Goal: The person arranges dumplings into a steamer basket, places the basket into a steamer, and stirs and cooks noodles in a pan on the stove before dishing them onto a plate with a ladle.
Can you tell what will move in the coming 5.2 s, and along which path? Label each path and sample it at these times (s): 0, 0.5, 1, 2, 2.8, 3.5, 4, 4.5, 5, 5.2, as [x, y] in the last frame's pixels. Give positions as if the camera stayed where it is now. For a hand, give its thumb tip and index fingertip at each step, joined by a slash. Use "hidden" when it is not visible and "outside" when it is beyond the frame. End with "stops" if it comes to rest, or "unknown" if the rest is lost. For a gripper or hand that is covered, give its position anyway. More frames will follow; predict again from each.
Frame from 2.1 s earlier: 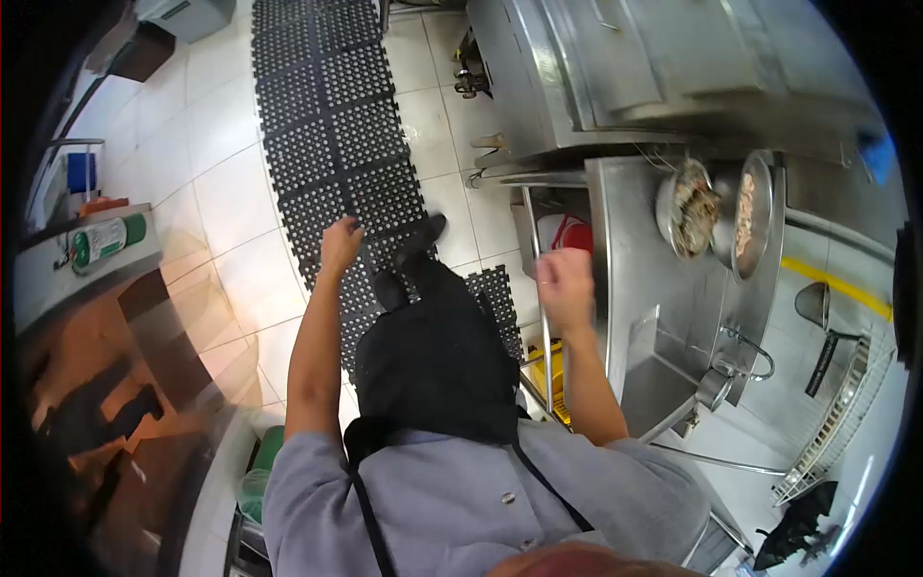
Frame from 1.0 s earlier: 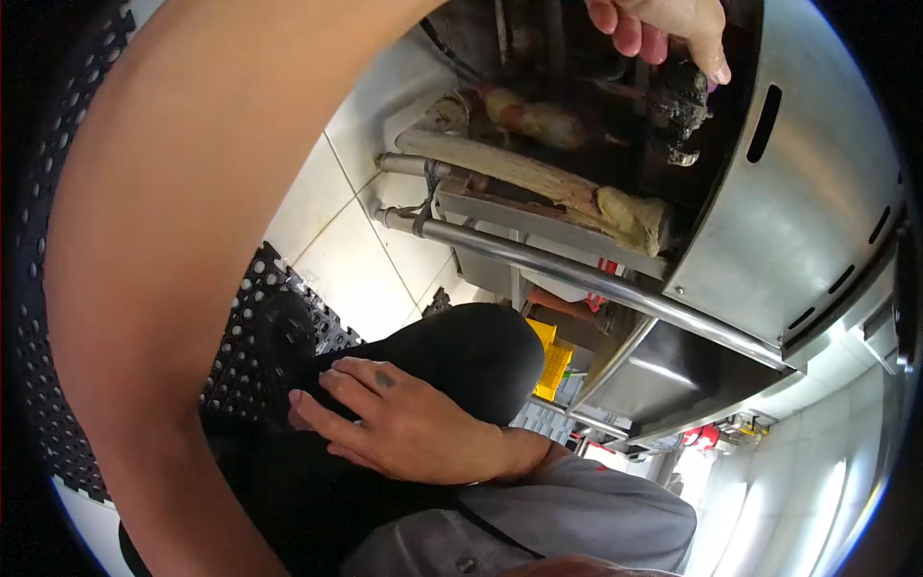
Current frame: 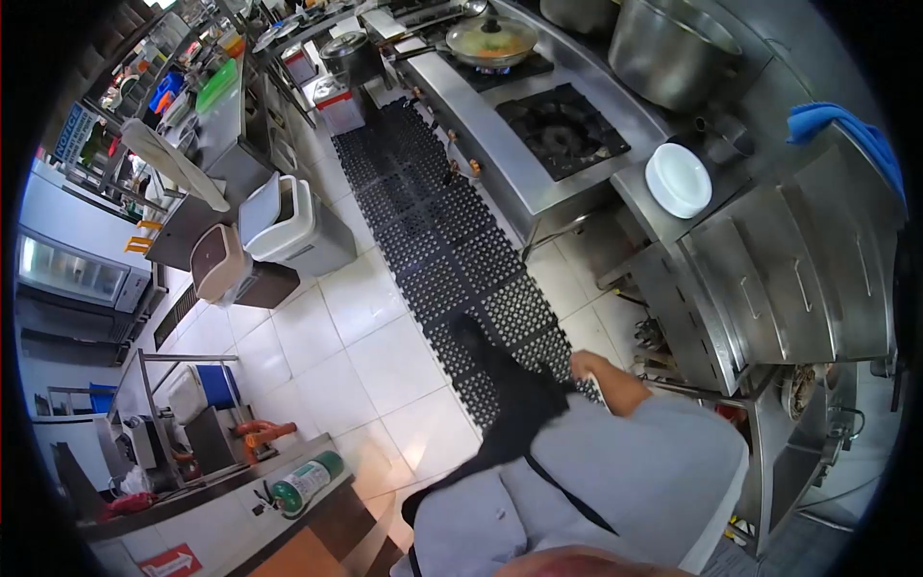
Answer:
left hand: [416, 515]/[425, 516] [342, 380]/[349, 381] [294, 269]/[288, 267] [149, 318]/[148, 319] [117, 306]/[118, 308] [123, 241]/[125, 245] [124, 172]/[125, 172] [128, 164]/[130, 165] [139, 118]/[140, 118] [142, 113]/[144, 113]
right hand: [569, 361]/[570, 359] [421, 155]/[422, 156] [387, 127]/[379, 119] [165, 282]/[164, 283] [177, 242]/[179, 242] [145, 194]/[148, 192] [156, 170]/[157, 171] [144, 139]/[146, 138] [161, 119]/[163, 119] [158, 112]/[160, 111]

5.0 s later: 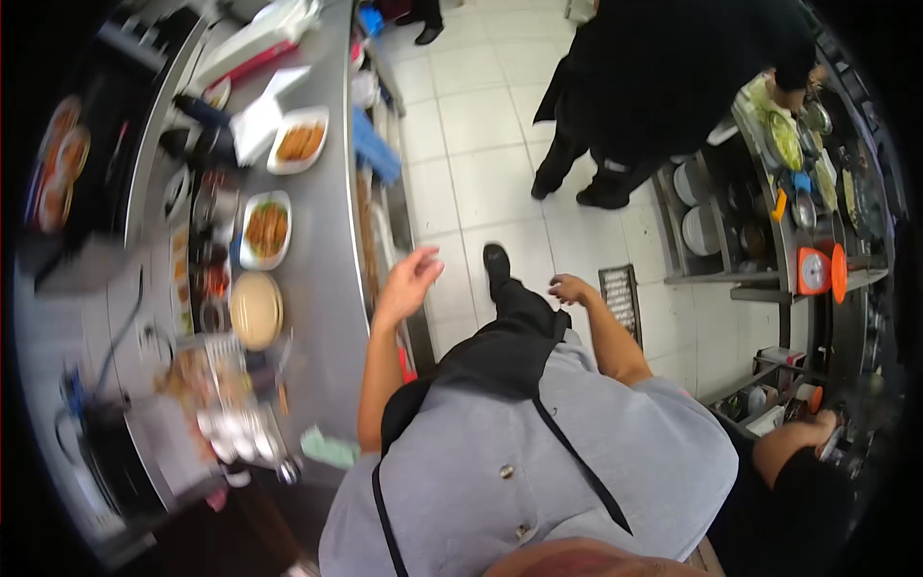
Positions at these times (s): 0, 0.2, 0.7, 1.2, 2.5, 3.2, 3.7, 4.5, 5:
round white plate: hidden hidden hidden hidden [558, 16] [465, 81] [478, 235] [536, 555] outside
left hand: [440, 267]/[436, 252] [425, 185]/[425, 181] [399, 14]/[402, 18] [420, 66]/[418, 73] outside [487, 46]/[488, 50] [525, 201]/[513, 203] [561, 528]/[556, 523] outside
right hand: [548, 293]/[549, 287] [490, 190]/[491, 185] [497, 56]/[500, 61] [584, 37]/[581, 39] [556, 23]/[566, 31] [434, 92]/[439, 109] [438, 219]/[434, 243] [505, 550]/[500, 558] outside

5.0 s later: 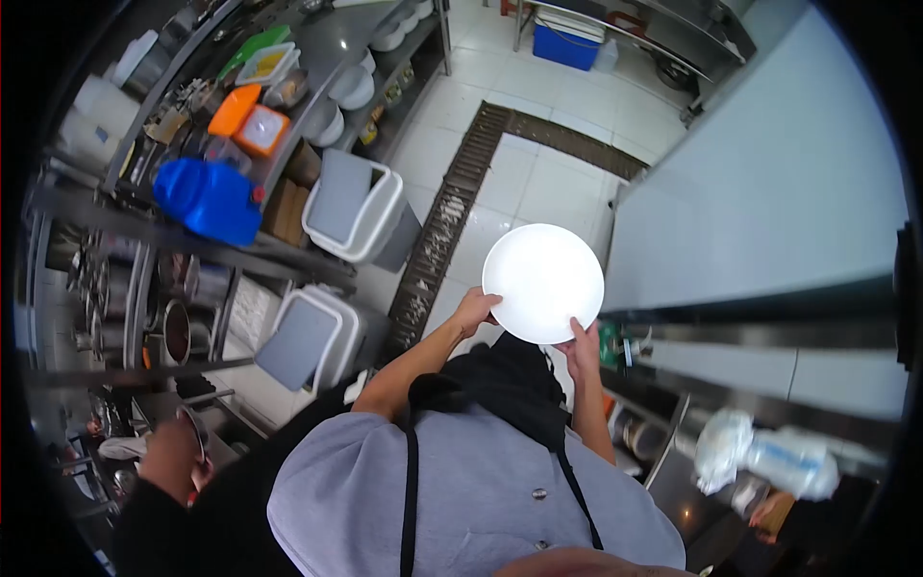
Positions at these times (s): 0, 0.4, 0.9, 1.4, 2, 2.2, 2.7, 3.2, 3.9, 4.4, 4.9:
round white plate: [542, 283] [445, 59] outside [280, 23] [283, 17] stops
long steel ladle with wooden handle: hidden hidden hidden hidden hidden hidden [242, 16] [242, 16] [235, 16] [239, 6] outside
left hand: [500, 297]/[505, 295] [419, 82]/[422, 84] [296, 5]/[294, 6] [274, 34]/[277, 37] outside outside outside outside [250, 20]/[245, 25] [255, 8]/[255, 10] outside
right hand: [574, 319]/[581, 305] [569, 126]/[566, 132] [548, 36]/[550, 37] [552, 1]/[554, 4] outside outside outside outside outside outside outside

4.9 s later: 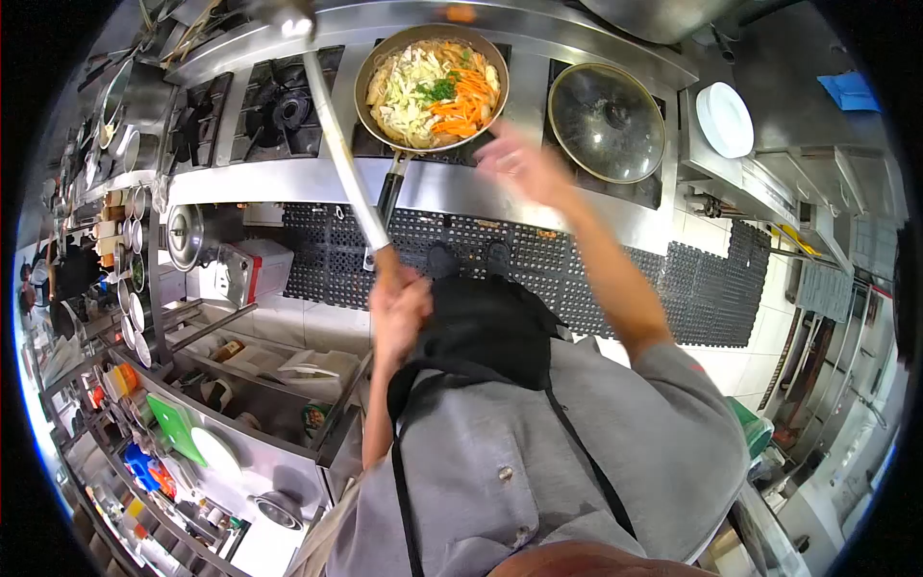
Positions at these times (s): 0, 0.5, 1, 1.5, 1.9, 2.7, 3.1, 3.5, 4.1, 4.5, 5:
long steel ladle with wooden handle: [340, 153] [490, 126] [508, 98] [515, 131] [478, 167] [512, 165] [490, 164] [508, 160] [554, 204] [501, 161] [495, 159]
black-handled frying pan of noodles and vegetables: [431, 89] [432, 86] [430, 89] [429, 91] [427, 90] [426, 88] [427, 89] [426, 95] [428, 132] [422, 105] [418, 101]
left hand: [428, 280]/[419, 277] [406, 217]/[399, 216] [413, 218]/[405, 224] [420, 209]/[416, 213] [420, 209]/[416, 218] [419, 210]/[416, 217] [419, 209]/[417, 218] [426, 225]/[422, 225] [435, 279]/[429, 285] [440, 269]/[431, 271] [443, 266]/[433, 264]
right hand: [490, 164]/[495, 126] [513, 185]/[513, 142] [557, 170]/[535, 116] [539, 217]/[546, 168] [525, 243]/[524, 205] [551, 254]/[554, 205] [528, 239]/[526, 191] [542, 233]/[540, 185] [619, 269]/[603, 216] [573, 251]/[556, 204] [562, 246]/[545, 202]

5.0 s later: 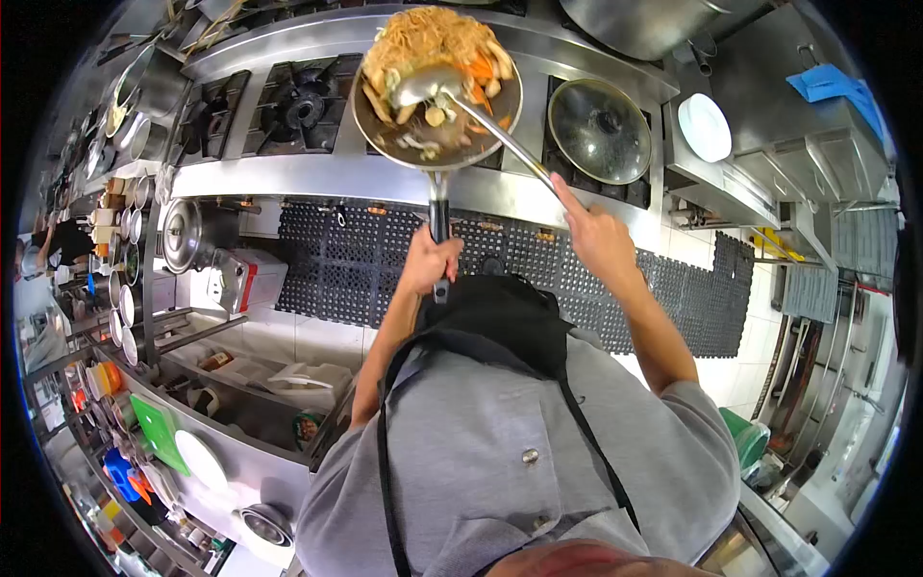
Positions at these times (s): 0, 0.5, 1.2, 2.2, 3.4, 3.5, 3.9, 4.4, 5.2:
long steel ladle with wooden handle: [512, 146] [508, 156] [526, 177] [523, 154] [514, 156] [527, 154] [511, 162] [533, 126] [526, 140]
black-handled frying pan of noodles and vegetables: [437, 101] [439, 104] [437, 108] [438, 103] [435, 100] [437, 101] [444, 100] [431, 103] [413, 102]
left hand: [462, 242]/[453, 240] [463, 240]/[453, 240] [463, 221]/[453, 221] [463, 213]/[453, 215] [457, 211]/[447, 209] [456, 210]/[446, 208] [458, 209]/[447, 208] [424, 208]/[415, 208] [392, 204]/[386, 201]
right hand: [573, 221]/[559, 179] [566, 230]/[552, 190] [581, 257]/[575, 210] [558, 219]/[552, 178] [534, 216]/[534, 179] [544, 218]/[546, 180] [526, 202]/[523, 167] [563, 175]/[549, 130] [601, 210]/[562, 150]

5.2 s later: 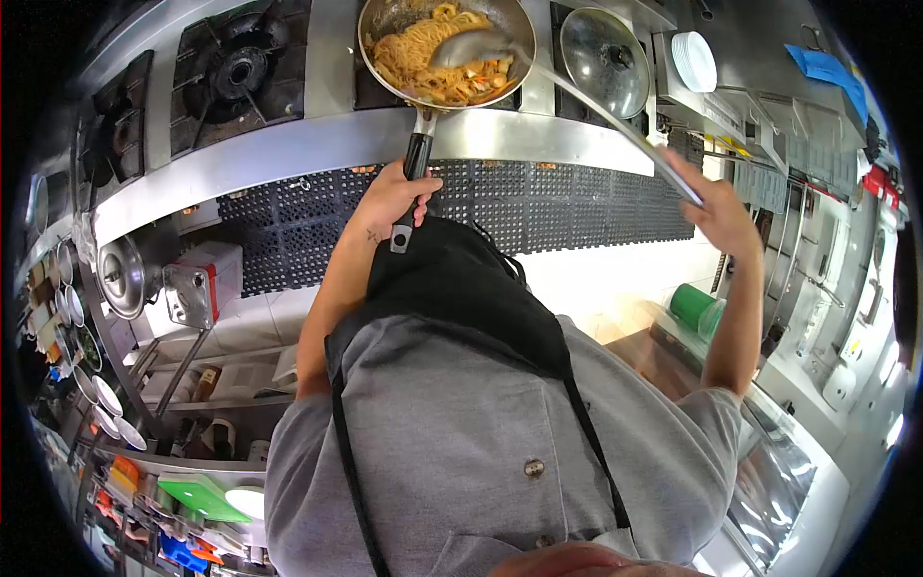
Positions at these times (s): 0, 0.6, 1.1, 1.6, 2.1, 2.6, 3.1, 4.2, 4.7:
long steel ladle with wooden handle: [613, 118] [517, 100] [563, 91] [541, 170] [543, 162] [537, 131] [589, 181] [565, 167] [514, 155]
black-handled frying pan of noodles and vegetables: [446, 48] [471, 46] [480, 55] [453, 47] [450, 44] [460, 47] [460, 48] [463, 47] [469, 54]
left hand: [440, 182]/[426, 178] [461, 182]/[448, 180] [480, 184]/[468, 184] [480, 183]/[471, 181] [469, 183]/[460, 183] [451, 188]/[437, 183] [448, 184]/[436, 179] stops
right hand: [689, 205]/[663, 145] [572, 167]/[553, 114] [590, 142]/[589, 103] [552, 203]/[524, 176] [537, 250]/[549, 178] [552, 193]/[541, 135] [621, 261]/[623, 196] [591, 248]/[596, 195] [540, 230]/[544, 181]

